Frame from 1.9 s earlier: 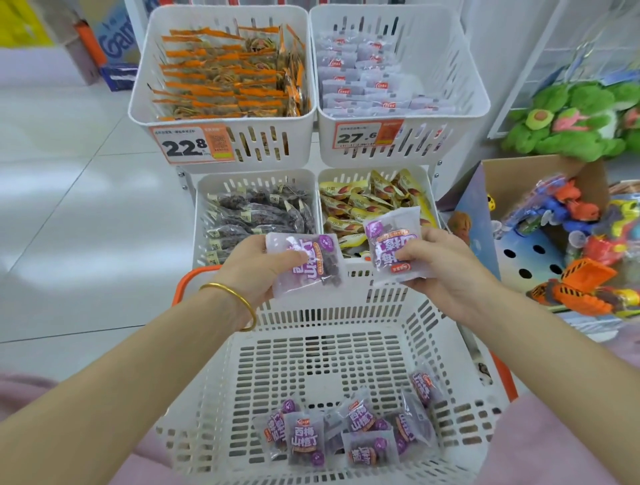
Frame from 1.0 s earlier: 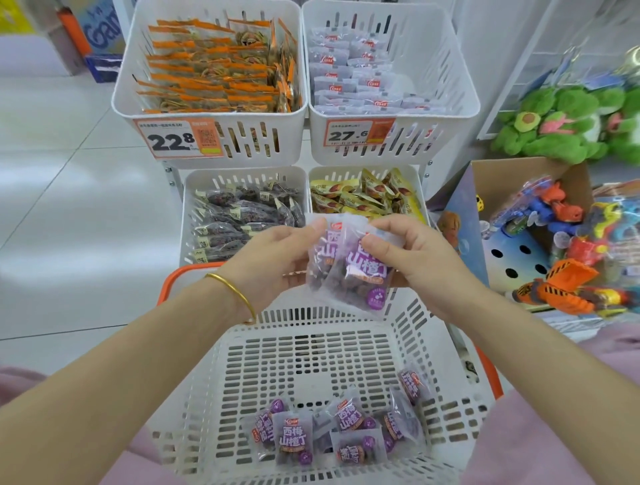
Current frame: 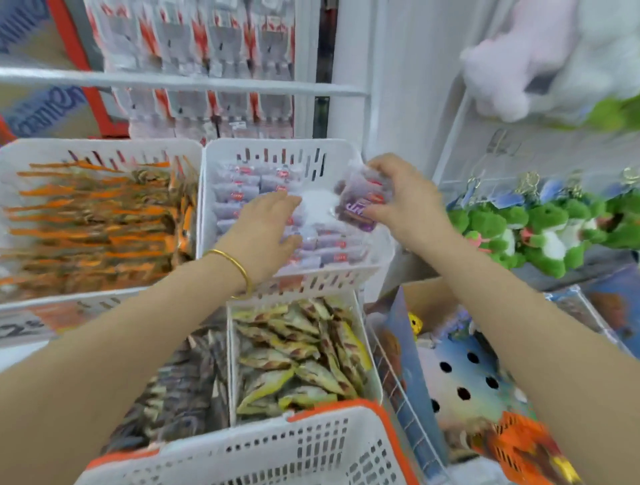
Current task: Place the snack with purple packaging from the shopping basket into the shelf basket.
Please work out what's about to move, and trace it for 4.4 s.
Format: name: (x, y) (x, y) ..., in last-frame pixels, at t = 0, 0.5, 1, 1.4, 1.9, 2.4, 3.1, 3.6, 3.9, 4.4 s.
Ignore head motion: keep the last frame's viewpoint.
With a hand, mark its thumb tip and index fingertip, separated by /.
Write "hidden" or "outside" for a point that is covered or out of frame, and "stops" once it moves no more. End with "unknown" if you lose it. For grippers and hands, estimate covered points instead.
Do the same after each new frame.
purple snack packet: (357, 190) (309, 202) hidden hidden hidden hidden hidden hidden hidden hidden
purple snack packet: (363, 200) (313, 210) hidden hidden hidden hidden hidden hidden hidden hidden
purple snack packet: outside outside outside outside outside outside outside outside (288, 481) outside
left hand: (299, 232)/(298, 189) (299, 228)/(293, 195) (282, 325)/(285, 275) outside outside outside outside outside outside/(179, 474) outside/(216, 467)
right hand: (365, 211)/(363, 170) (328, 209)/(313, 201) (362, 263)/(334, 231) outside outside outside outside outside/(292, 394) outside/(285, 456) outside/(251, 475)

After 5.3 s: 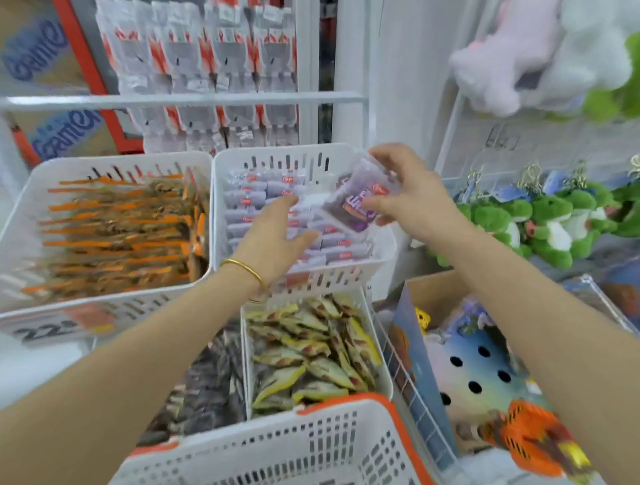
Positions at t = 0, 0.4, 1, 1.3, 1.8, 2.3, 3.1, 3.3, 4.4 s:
purple snack packet: (354, 192) (318, 181) hidden hidden hidden hidden hidden hidden hidden
purple snack packet: (362, 198) (325, 189) hidden hidden hidden hidden hidden hidden hidden
left hand: (316, 227)/(298, 192) (303, 213)/(294, 187) (282, 299)/(284, 266) outside outside outside (212, 438)/(241, 437) (220, 438)/(251, 444) outside/(257, 452)
right hand: (365, 200)/(365, 157) (328, 185)/(311, 173) (347, 258)/(316, 226) outside outside outside outside/(279, 460) outside/(285, 460) (287, 467)/(294, 462)

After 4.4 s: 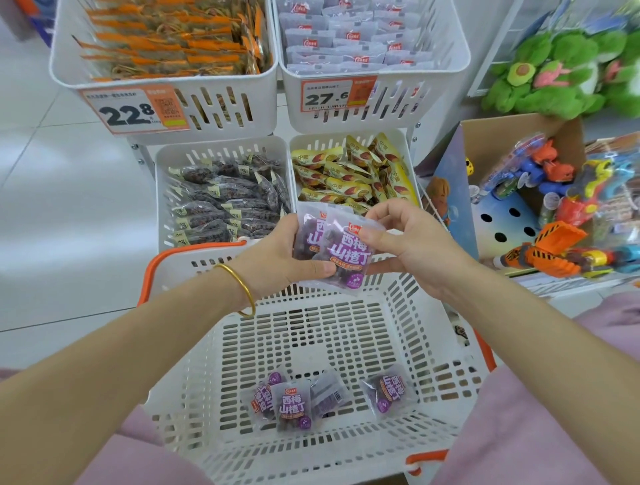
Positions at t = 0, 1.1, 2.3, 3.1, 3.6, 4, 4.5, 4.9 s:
purple snack packet: (316, 238) outside outside stops
purple snack packet: (346, 252) outside outside (448, 37) (442, 49) (441, 51) (431, 65) (435, 52)
left hand: (335, 270)/(326, 227) outside outside (413, 62)/(427, 26) (404, 65)/(404, 47) (400, 59)/(400, 43) (403, 62)/(399, 40) (421, 33)/(411, 24)
right hand: (356, 230)/(363, 224) outside outside (443, 29)/(443, 15) (459, 25)/(446, 19) (431, 32)/(430, 22) (427, 65)/(418, 47) (452, 39)/(444, 11)

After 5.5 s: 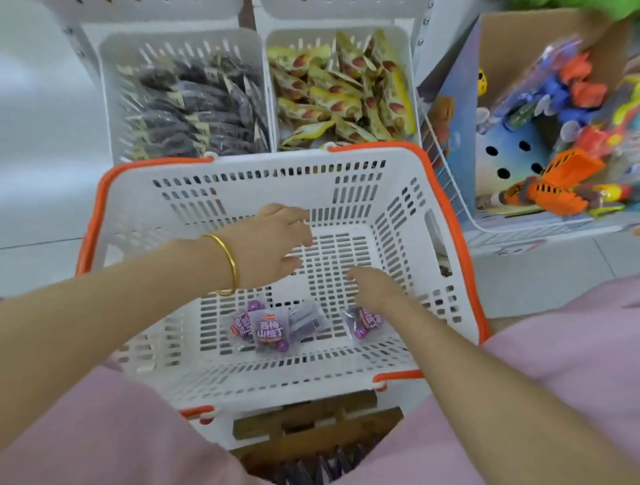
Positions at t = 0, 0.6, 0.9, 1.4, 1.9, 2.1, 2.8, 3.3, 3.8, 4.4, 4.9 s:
purple snack packet: (364, 319) (323, 322) (323, 326) (351, 245) (351, 254) (360, 241) (333, 188) (335, 142) (338, 149) (330, 143) (340, 145)
purple snack packet: (307, 319) (307, 319) (297, 294) (325, 230) (313, 239) (315, 226) (298, 186) (299, 145) (294, 146) (301, 146) (305, 140)
purple snack packet: (245, 322) (245, 322) (245, 322) (301, 265) (319, 248) (303, 274) stops
left hand: (303, 252)/(314, 235) (278, 268)/(290, 250) (275, 265)/(289, 244) (304, 264)/(331, 194) (304, 274)/(327, 194) (309, 252)/(318, 177) (322, 168)/(338, 181) (290, 128)/(305, 127) (298, 131)/(314, 128) (345, 145)/(329, 133) (339, 161)/(339, 132)
right hand: (361, 292)/(347, 275) (318, 330)/(312, 310) (316, 333)/(321, 311) (353, 240)/(337, 229) (354, 257)/(342, 234) (359, 243)/(341, 224) (338, 198)/(315, 165) (352, 116)/(347, 120) (349, 115)/(351, 117) (366, 82)/(335, 109) (352, 101)/(357, 84)

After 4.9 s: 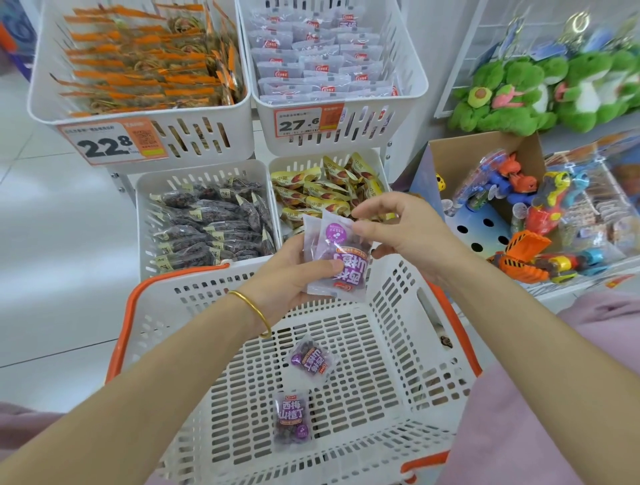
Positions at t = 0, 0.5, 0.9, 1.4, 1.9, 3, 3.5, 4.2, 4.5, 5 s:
purple snack packet: (344, 256) (356, 208) (325, 222) (404, 107) (390, 26) outside (376, 15) (370, 23) (370, 23) hidden
purple snack packet: (315, 252) (309, 229) (292, 220) (387, 100) (394, 20) outside (377, 10) hidden hidden hidden
left hand: (344, 268)/(339, 241) (309, 198)/(308, 209) (333, 246)/(308, 216) (396, 127)/(379, 55) (364, 70)/(363, 54) (387, 64)/(394, 45) (368, 53)/(367, 27) (365, 51)/(365, 24) (366, 53)/(366, 27) (298, 280)/(297, 261)
right hand: (348, 222)/(350, 210) (359, 212)/(367, 204) (338, 227)/(342, 228) (398, 111)/(390, 60) (392, 16)/outside outside (385, 6)/outside (384, 17)/(399, 22) (383, 34)/(377, 39) (323, 255)/(310, 248)

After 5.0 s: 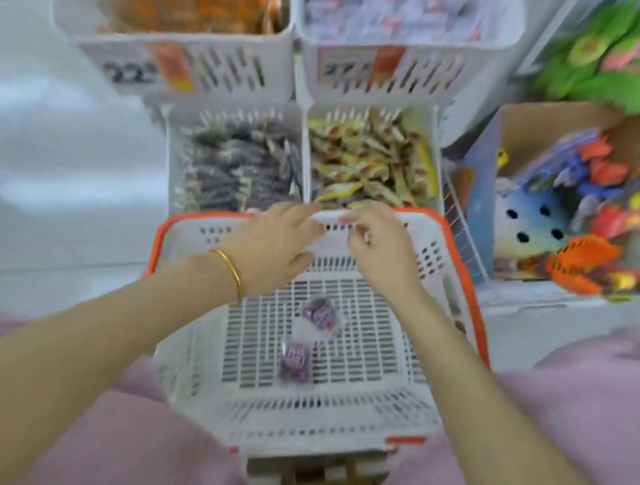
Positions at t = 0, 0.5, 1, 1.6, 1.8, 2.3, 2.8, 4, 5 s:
purple snack packet: (320, 316) (320, 316) (315, 322) (348, 242) (376, 225) (326, 229) (374, 140) outside outside
purple snack packet: (295, 360) (295, 360) (294, 353) (294, 262) (287, 247) (331, 254) (404, 140) outside outside
left hand: (320, 248)/(323, 226) (257, 324)/(265, 305) (260, 319)/(264, 306) (299, 268)/(284, 260) (299, 248)/(299, 244) (337, 230)/(333, 222) (391, 174)/(381, 116) outside outside
right hand: (351, 224)/(339, 214) (290, 362)/(301, 313) (304, 348)/(308, 336) (325, 250)/(331, 239) (367, 240)/(377, 227) (340, 251)/(350, 254) (377, 149)/(375, 85) outside outside

